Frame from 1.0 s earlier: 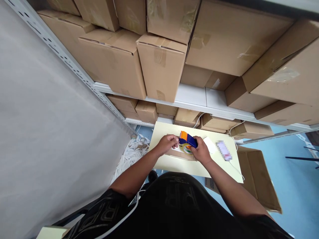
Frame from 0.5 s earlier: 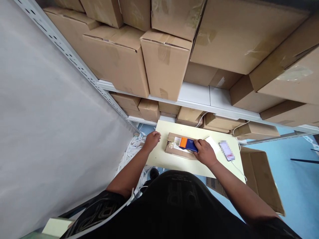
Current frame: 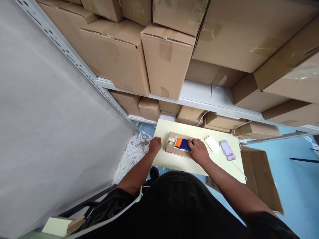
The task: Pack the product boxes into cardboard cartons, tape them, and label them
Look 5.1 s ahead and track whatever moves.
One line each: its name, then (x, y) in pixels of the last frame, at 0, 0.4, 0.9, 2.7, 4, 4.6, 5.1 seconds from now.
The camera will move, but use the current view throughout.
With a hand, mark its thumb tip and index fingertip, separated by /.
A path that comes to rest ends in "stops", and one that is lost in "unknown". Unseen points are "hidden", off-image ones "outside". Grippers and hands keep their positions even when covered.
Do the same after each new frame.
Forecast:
blue and orange tape dispenser: (182, 144) (181, 143) (182, 141) (210, 158) (207, 165) (210, 184) (192, 180)
small brown cardboard carton: (179, 145) (179, 145) (187, 146) (187, 145) (182, 147) stops
left hand: (160, 137)/(161, 141) (162, 138)/(164, 139) (177, 149)/(175, 136) unknown
right hand: (190, 149)/(189, 142) (189, 148)/(187, 141) (187, 146)/(184, 136) (196, 155)/(198, 145) (211, 170)/(212, 160) (214, 191)/(216, 179) (197, 184)/(196, 178)

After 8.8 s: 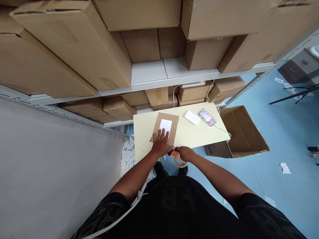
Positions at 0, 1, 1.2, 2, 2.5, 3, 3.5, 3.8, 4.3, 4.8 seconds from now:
blue and orange tape dispenser: (178, 157) (191, 135) (190, 136) (190, 136) (190, 136) (189, 134) (193, 127) (174, 70) (168, 69) (168, 69)
small brown cardboard carton: (165, 129) (167, 129) (167, 131) (164, 136) (164, 132) (163, 134) stops
left hand: (174, 147)/(168, 131) (159, 145)/(154, 135) (159, 147)/(156, 138) (152, 145)/(152, 140) (151, 133)/(148, 125) (149, 145)/(146, 138) (149, 149)/(148, 141) stops
right hand: (177, 153)/(176, 149) (194, 138)/(196, 136) (186, 147)/(186, 139) (176, 151)/(176, 149) (173, 142)/(175, 138) (187, 139)/(188, 139) (196, 130)/(196, 130) (178, 75)/(181, 75) unknown

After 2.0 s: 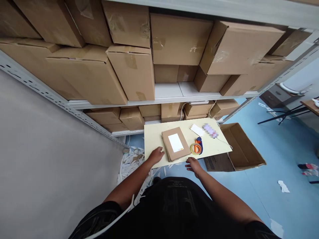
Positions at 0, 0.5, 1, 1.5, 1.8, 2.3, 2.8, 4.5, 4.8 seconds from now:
blue and orange tape dispenser: (197, 146) (197, 146) (196, 144) (200, 138) (188, 91) (183, 89) stops
left hand: (164, 152)/(163, 148) (164, 141)/(160, 133) (161, 153)/(158, 146) (162, 156)/(160, 149) stops
right hand: (187, 159)/(186, 158) (185, 149)/(185, 146) (196, 148)/(196, 149) (204, 139)/(204, 139) (193, 94)/(194, 95) unknown

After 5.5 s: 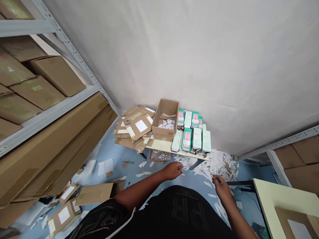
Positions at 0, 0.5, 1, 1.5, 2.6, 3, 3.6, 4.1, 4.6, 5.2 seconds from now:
left hand: (183, 172)/(183, 168) (183, 164)/(183, 162) (181, 157)/(182, 156) (212, 173)/(211, 172) (312, 216)/(307, 216) outside outside outside outside outside
right hand: (213, 177)/(211, 177) (211, 167)/(209, 167) (203, 163)/(201, 163) (235, 200)/(232, 198) outside outside outside outside outside outside

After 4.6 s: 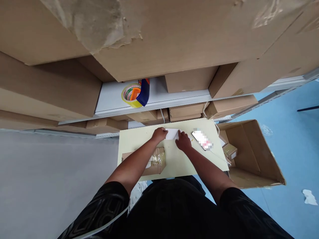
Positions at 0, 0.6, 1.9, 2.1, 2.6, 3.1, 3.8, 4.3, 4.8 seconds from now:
white adhesive label: (171, 134) (146, 135) (110, 191) (115, 190) (123, 188) (106, 230) (110, 232) (125, 184) (120, 191)
left hand: (167, 131)/(167, 134) (143, 134)/(143, 137) (82, 210)/(90, 207) (89, 208)/(95, 207) (101, 201)/(105, 200) (86, 224)/(100, 217) (86, 230)/(97, 223) (115, 211)/(115, 210) (107, 210)/(110, 210)
right hand: (177, 140)/(179, 130) (177, 140)/(179, 130) (108, 193)/(122, 175) (112, 193)/(125, 176) (119, 194)/(129, 178) (98, 235)/(101, 225) (101, 233)/(111, 215) (118, 191)/(128, 180) (112, 202)/(126, 181)

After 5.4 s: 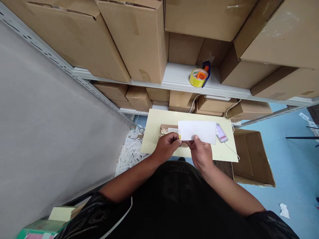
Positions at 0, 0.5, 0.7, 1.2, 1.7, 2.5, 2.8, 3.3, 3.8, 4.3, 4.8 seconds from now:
white adhesive label: (197, 131) (199, 133) (198, 134) (176, 140) (176, 135) (181, 142) (179, 134) (173, 134) stops
left hand: (182, 141)/(180, 143) (184, 143)/(181, 145) (183, 143)/(180, 145) (180, 148)/(179, 150) (134, 148)/(134, 150) (163, 136)/(166, 134) (172, 133)/(169, 133) (164, 134)/(166, 133) (160, 134)/(156, 128) (163, 139)/(162, 133) (165, 137)/(161, 134)
right hand: (195, 135)/(191, 131) (197, 137)/(195, 131) (195, 138)/(193, 133) (180, 148)/(179, 147) (188, 131)/(189, 134) (188, 140)/(187, 139) (189, 134)/(186, 133) (183, 134)/(180, 133) (190, 136)/(192, 134) (187, 139)/(189, 136) (183, 138)/(189, 136)

